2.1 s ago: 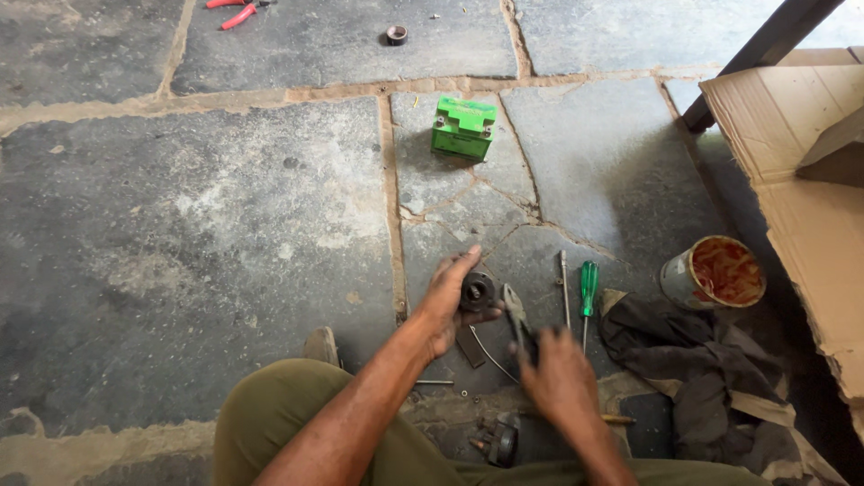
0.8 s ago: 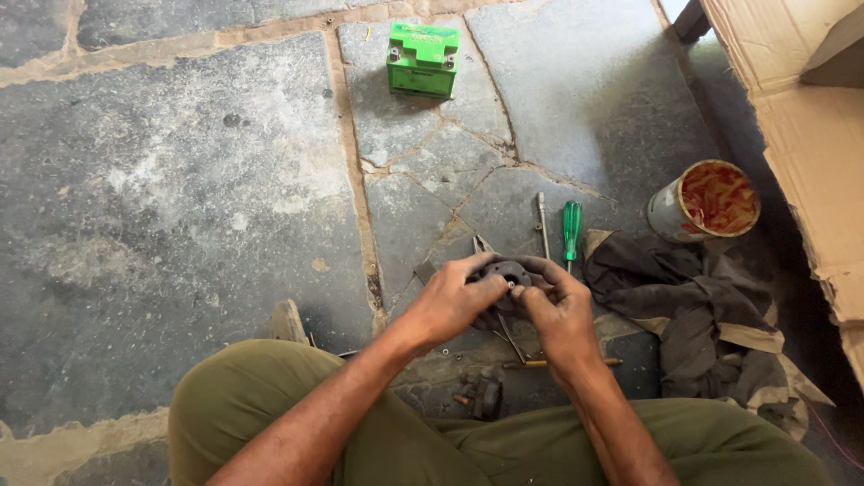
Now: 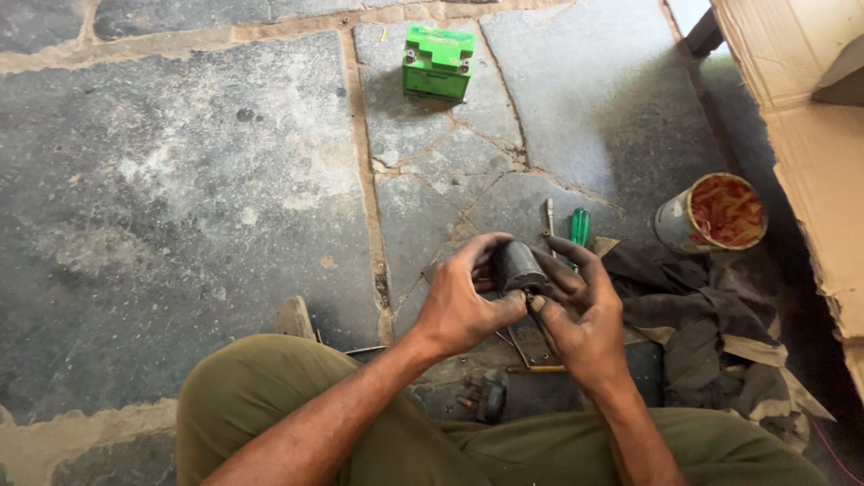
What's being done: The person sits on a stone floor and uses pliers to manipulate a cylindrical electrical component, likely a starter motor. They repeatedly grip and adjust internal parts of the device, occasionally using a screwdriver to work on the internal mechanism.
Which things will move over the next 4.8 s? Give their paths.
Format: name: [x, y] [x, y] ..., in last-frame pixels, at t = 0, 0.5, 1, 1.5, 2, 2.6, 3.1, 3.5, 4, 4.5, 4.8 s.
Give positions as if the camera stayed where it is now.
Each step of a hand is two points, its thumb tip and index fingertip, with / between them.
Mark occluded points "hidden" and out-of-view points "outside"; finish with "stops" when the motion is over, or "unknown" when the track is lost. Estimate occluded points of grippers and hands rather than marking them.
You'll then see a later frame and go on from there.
black cylindrical starter motor: [520, 270] [508, 259] [505, 260] [503, 263] [503, 259] [494, 256] [470, 221] [439, 189] [453, 196] [454, 198] [461, 200]
steel pliers with one red grip: [512, 321] [512, 321] [512, 321] [512, 321] [512, 321] [512, 321] [512, 293] [538, 279] [520, 290] [516, 288] [522, 283]
left hand: [523, 301]/[510, 241] [509, 272]/[479, 229] [516, 285]/[477, 242] [515, 285]/[473, 246] [515, 284]/[472, 245] [509, 272]/[463, 233] [484, 242]/[436, 207] [458, 213]/[403, 181] [466, 232]/[426, 189] [471, 236]/[427, 191] [473, 242]/[428, 192]
right hand: [538, 298]/[554, 245] [525, 291]/[536, 268] [529, 295]/[535, 275] [530, 300]/[533, 274] [529, 300]/[534, 276] [542, 284]/[554, 262] [506, 316]/[533, 289] [527, 324]/[521, 314] [533, 316]/[510, 320] [529, 317]/[521, 337] [531, 324]/[540, 305]

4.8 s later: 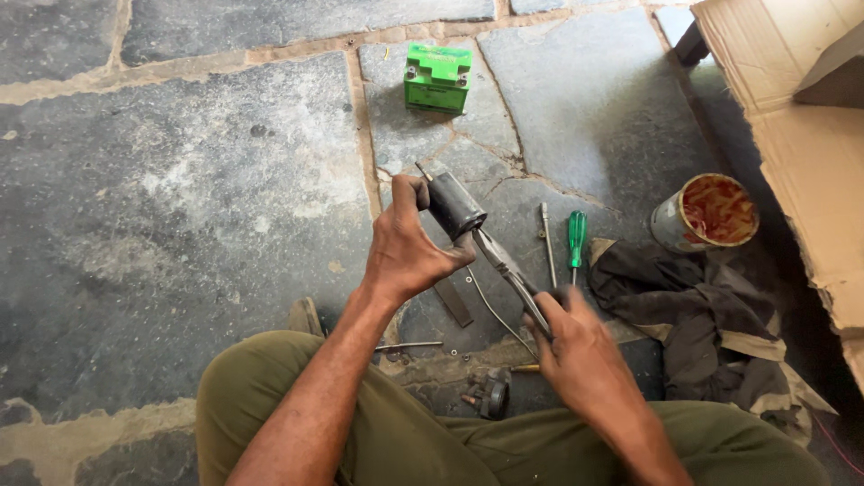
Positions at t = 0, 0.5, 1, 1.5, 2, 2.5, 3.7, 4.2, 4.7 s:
black cylindrical starter motor: [455, 205] [436, 214] [513, 270] [510, 280] [508, 285] [507, 284] [500, 286] stops
steel pliers with one red grip: [514, 282] [508, 300] [506, 310] stops
left hand: [468, 245]/[423, 199] [441, 220]/[396, 200] [500, 265]/[475, 249] [498, 275]/[474, 257] [504, 289]/[476, 270] [499, 282]/[474, 269] [497, 279]/[475, 270] [507, 291]/[470, 270] [506, 294]/[473, 272]
right hand: [527, 323]/[536, 305] [514, 319]/[526, 311] [524, 283]/[531, 251] [525, 282]/[523, 263] [524, 294]/[529, 271] [515, 297]/[526, 265] [510, 302]/[517, 281] [525, 298]/[522, 280] [522, 304]/[518, 279]

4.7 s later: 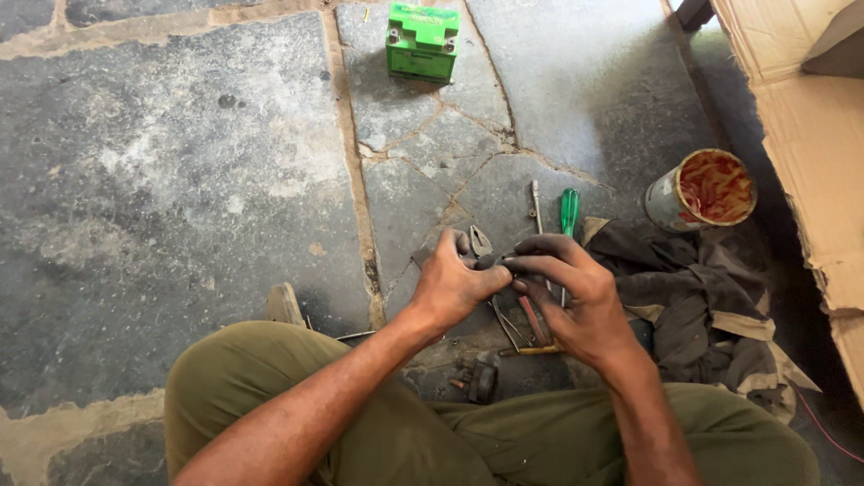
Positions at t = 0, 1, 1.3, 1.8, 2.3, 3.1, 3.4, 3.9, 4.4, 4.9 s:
black cylindrical starter motor: [494, 266] [498, 253] [501, 252] [394, 206] [371, 197] [379, 196] [379, 195] [395, 194] [382, 202] [386, 200]
steel pliers with one red grip: [505, 290] [505, 290] [496, 283] [485, 276] [520, 262] [455, 264] [453, 268] [445, 292] [466, 268] [456, 270]
left hand: [505, 274]/[471, 251] [505, 263]/[465, 223] [481, 217]/[485, 218] [367, 171]/[393, 183] [326, 161]/[356, 172] [337, 157]/[352, 177] [340, 157]/[354, 176] [358, 154]/[376, 167] [338, 160]/[357, 176] [348, 158]/[362, 177]
right hand: [522, 285]/[519, 259] [504, 282]/[527, 228] [485, 278]/[526, 234] [488, 321]/[510, 276] [503, 293]/[510, 286] [485, 305]/[468, 262] [479, 310]/[466, 269] [462, 316]/[447, 344] [488, 316]/[484, 269] [485, 315]/[476, 267]

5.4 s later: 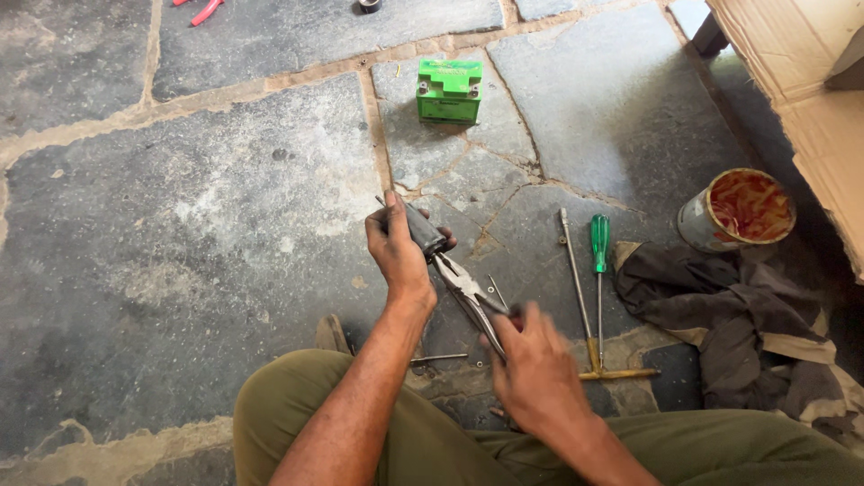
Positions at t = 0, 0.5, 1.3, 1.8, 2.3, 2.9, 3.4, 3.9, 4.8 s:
steel pliers with one red grip: [479, 304] [479, 304] [486, 297] [481, 310] [487, 295] [487, 293] [480, 311] [489, 294] [495, 297]
right hand: [490, 346]/[497, 328] [487, 344]/[491, 326] [513, 341]/[504, 303] [488, 351]/[486, 335] [514, 334]/[503, 289] [523, 334]/[507, 292] [485, 344]/[485, 334] [511, 339]/[503, 292] [494, 337]/[500, 311]

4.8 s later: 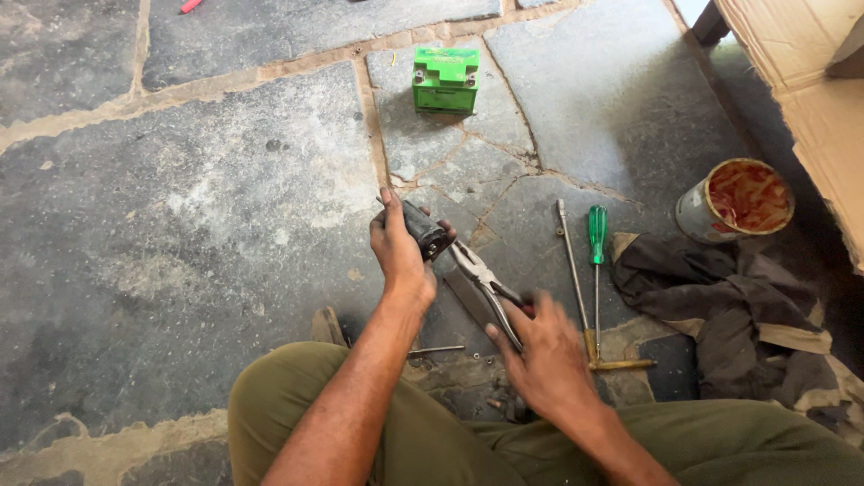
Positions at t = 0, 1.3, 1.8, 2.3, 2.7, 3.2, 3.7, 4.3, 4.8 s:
black cylindrical starter motor: [423, 231] [427, 227] [427, 227] [433, 227] [427, 227] [430, 229] [429, 233] [485, 281] [476, 283]
steel pliers with one red grip: [493, 292] [483, 293] [483, 291] [479, 308] [485, 292] [475, 305] [540, 291] [511, 284] [511, 284]
left hand: [386, 191]/[402, 207] [394, 194]/[406, 208] [392, 194]/[405, 209] [401, 193]/[411, 206] [393, 194]/[407, 209] [399, 193]/[410, 208] [397, 199]/[428, 212] [476, 223]/[499, 251] [448, 221]/[502, 255]
right hand: [491, 332]/[497, 305] [500, 337]/[497, 294] [520, 325]/[504, 286] [485, 336]/[478, 349] [494, 333]/[501, 293] [483, 338]/[487, 327] [535, 318]/[554, 311] [486, 318]/[507, 249] [496, 324]/[494, 265]

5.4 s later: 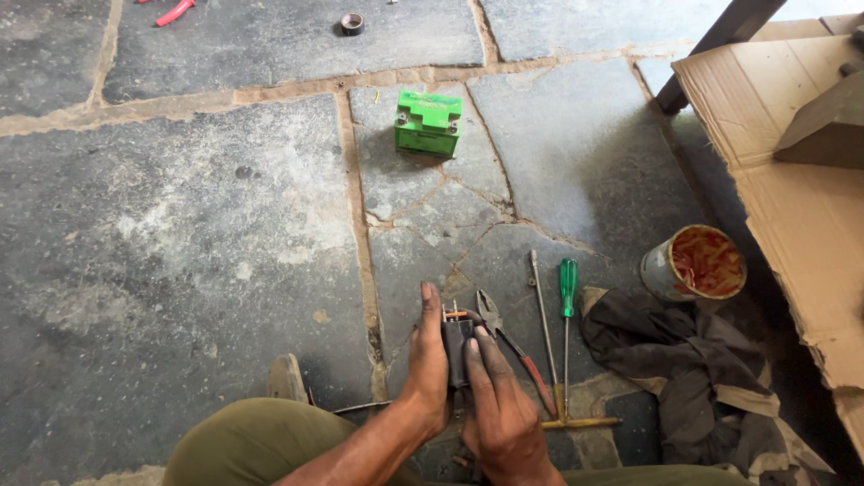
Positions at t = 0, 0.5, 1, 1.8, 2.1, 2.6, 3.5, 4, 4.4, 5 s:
black cylindrical starter motor: [459, 351] [460, 346] [463, 350] [464, 338] [462, 337] [461, 340] [496, 317] [497, 323] [504, 327] [474, 324]
left hand: [425, 290]/[474, 330] [424, 288]/[475, 323] [416, 293]/[479, 315] [423, 288]/[480, 318] [422, 286]/[479, 316] [421, 288]/[471, 315] [500, 340]/[503, 281] [504, 347]/[510, 287] [508, 354]/[518, 293] [463, 282]/[483, 303]
right hand: [486, 384]/[478, 339] [483, 388]/[478, 340] [481, 377]/[483, 345] [476, 372]/[468, 341] [478, 369]/[469, 337] [478, 371]/[484, 339] [505, 329]/[513, 289] [507, 335]/[507, 303] [514, 341]/[518, 308] [471, 358]/[495, 296]

